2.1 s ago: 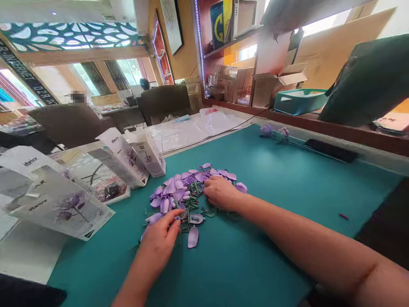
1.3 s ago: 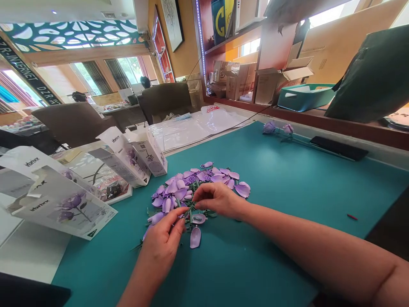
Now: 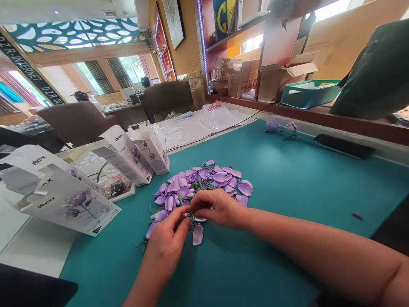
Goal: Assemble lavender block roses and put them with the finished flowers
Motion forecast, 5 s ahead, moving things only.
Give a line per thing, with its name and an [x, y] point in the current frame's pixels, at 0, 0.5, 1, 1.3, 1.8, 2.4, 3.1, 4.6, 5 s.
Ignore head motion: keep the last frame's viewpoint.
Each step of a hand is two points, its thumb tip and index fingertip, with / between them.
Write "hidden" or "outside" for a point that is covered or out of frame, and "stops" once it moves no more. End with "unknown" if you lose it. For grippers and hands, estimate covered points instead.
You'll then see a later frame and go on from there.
green block flower stem: [187, 216] [185, 215] [180, 215] [180, 215] [180, 215] [175, 213] [165, 211] [185, 216] [185, 216]
left hand: [191, 216]/[194, 209] [191, 213]/[192, 215] [186, 212]/[187, 219] [187, 212]/[188, 219] [187, 211]/[188, 218] [180, 211]/[181, 216] [170, 210]/[172, 213] [190, 215]/[192, 219] [191, 216]/[194, 218]
right hand: [197, 215]/[191, 212] [195, 214]/[187, 213] [208, 191]/[201, 193] [208, 198]/[206, 201] [209, 199]/[204, 201] [209, 191]/[202, 193] [187, 241]/[190, 246] [198, 214]/[195, 212] [198, 214]/[194, 213]

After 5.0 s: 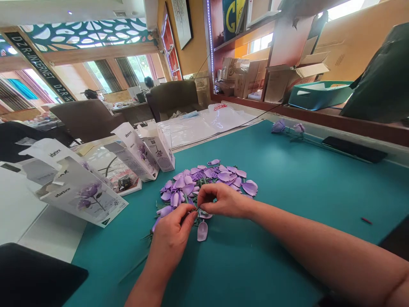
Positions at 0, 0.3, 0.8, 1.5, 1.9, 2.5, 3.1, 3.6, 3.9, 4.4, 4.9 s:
left hand: [197, 211]/[199, 214] [199, 212]/[201, 214] [196, 212]/[198, 209] [189, 209]/[190, 213] [187, 206]/[188, 211] [188, 205]/[189, 211] [188, 206]/[189, 211] [190, 206]/[190, 212] [189, 207]/[190, 211] [190, 208]/[191, 212] [191, 208]/[192, 213]
right hand: [204, 210]/[200, 209] [199, 212]/[199, 211] [200, 210]/[199, 209] [213, 174]/[211, 174] [213, 182]/[208, 184] [210, 196]/[199, 195] [212, 192]/[201, 191] [209, 196]/[198, 194] [213, 192]/[206, 193] stops

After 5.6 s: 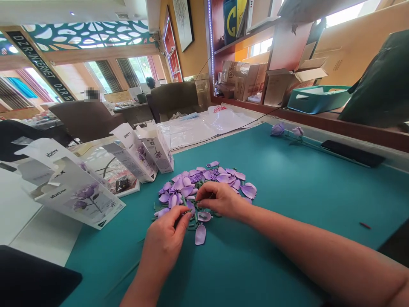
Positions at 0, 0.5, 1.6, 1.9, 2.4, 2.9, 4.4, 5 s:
green block flower stem: [187, 212] [188, 212] [186, 213] [184, 213] [182, 212] [180, 213] [174, 208] [173, 209]
small green block piece: [196, 204] [191, 208] [188, 211] [186, 211] hidden hidden hidden hidden
left hand: [190, 213]/[191, 215] [191, 214]/[194, 215] [190, 213]/[193, 215] [189, 211]/[192, 214] [186, 211]/[189, 215] [185, 210]/[188, 213] [179, 206]/[178, 213] [181, 207]/[177, 212]
right hand: [199, 206]/[197, 203] [196, 212]/[194, 209] [195, 213]/[189, 214] [195, 215]/[186, 215] [195, 216]/[180, 215] [193, 218]/[182, 214] [216, 188]/[211, 191] [226, 178]/[221, 181]

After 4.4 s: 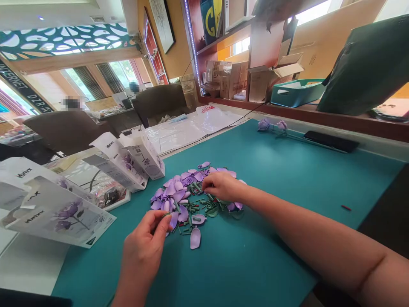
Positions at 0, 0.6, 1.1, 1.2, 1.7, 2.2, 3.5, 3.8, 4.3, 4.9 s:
green block flower stem: [165, 217] [163, 217] [166, 217] [168, 217] [174, 218] [181, 218] [174, 221] [128, 238] outside outside
small green block piece: hidden hidden hidden hidden [198, 193] [185, 211] [176, 215] [120, 235] hidden hidden
left hand: [169, 213]/[169, 221] [171, 214]/[169, 220] [171, 214]/[171, 220] [171, 214]/[172, 221] [179, 217]/[179, 222] [182, 218]/[184, 223] [179, 222]/[181, 222] [135, 234]/[136, 232] [57, 256]/[80, 252] [47, 261]/[74, 254]
right hand: [208, 190]/[203, 193] [217, 178]/[212, 182] [217, 190]/[217, 191] [217, 191]/[217, 192] [203, 195]/[197, 193] [185, 214]/[187, 207] [179, 218]/[178, 215] [123, 235]/[119, 239] [44, 251]/[38, 259] [44, 252]/[35, 262]

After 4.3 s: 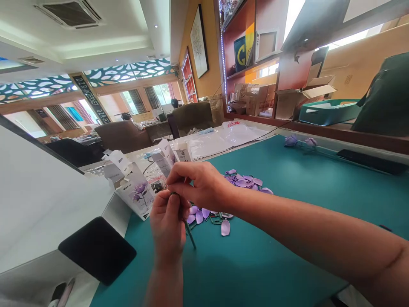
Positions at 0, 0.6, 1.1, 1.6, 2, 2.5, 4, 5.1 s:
green block flower stem: [187, 226] [182, 229] [183, 226] [184, 225] [182, 227] [198, 194] [198, 198] [222, 202]
left hand: [176, 191]/[177, 197] [173, 192]/[174, 197] [172, 192]/[180, 194] [178, 190]/[183, 204] [181, 191]/[185, 204] [200, 195]/[203, 192] [200, 197]/[200, 200] [222, 203]/[223, 204]
right hand: [172, 187]/[171, 190] [171, 188]/[171, 190] [172, 183]/[170, 186] [174, 186]/[175, 183] [177, 186]/[178, 184] [206, 187]/[203, 190] [205, 213]/[205, 212] [225, 195]/[229, 196]

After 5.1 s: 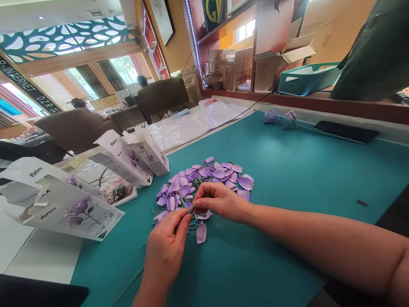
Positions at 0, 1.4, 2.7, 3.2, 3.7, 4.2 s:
green block flower stem: [190, 213] [188, 220] [189, 220] [184, 217] [181, 216] [180, 216]
left hand: [190, 215]/[194, 212] [192, 225]/[197, 206] [192, 220]/[194, 216] [187, 215]/[188, 210] stops
right hand: [191, 206]/[198, 204] [195, 212]/[195, 212] [201, 190]/[204, 196] [216, 173]/[210, 176] [201, 200]/[199, 203] [200, 204]/[197, 203]

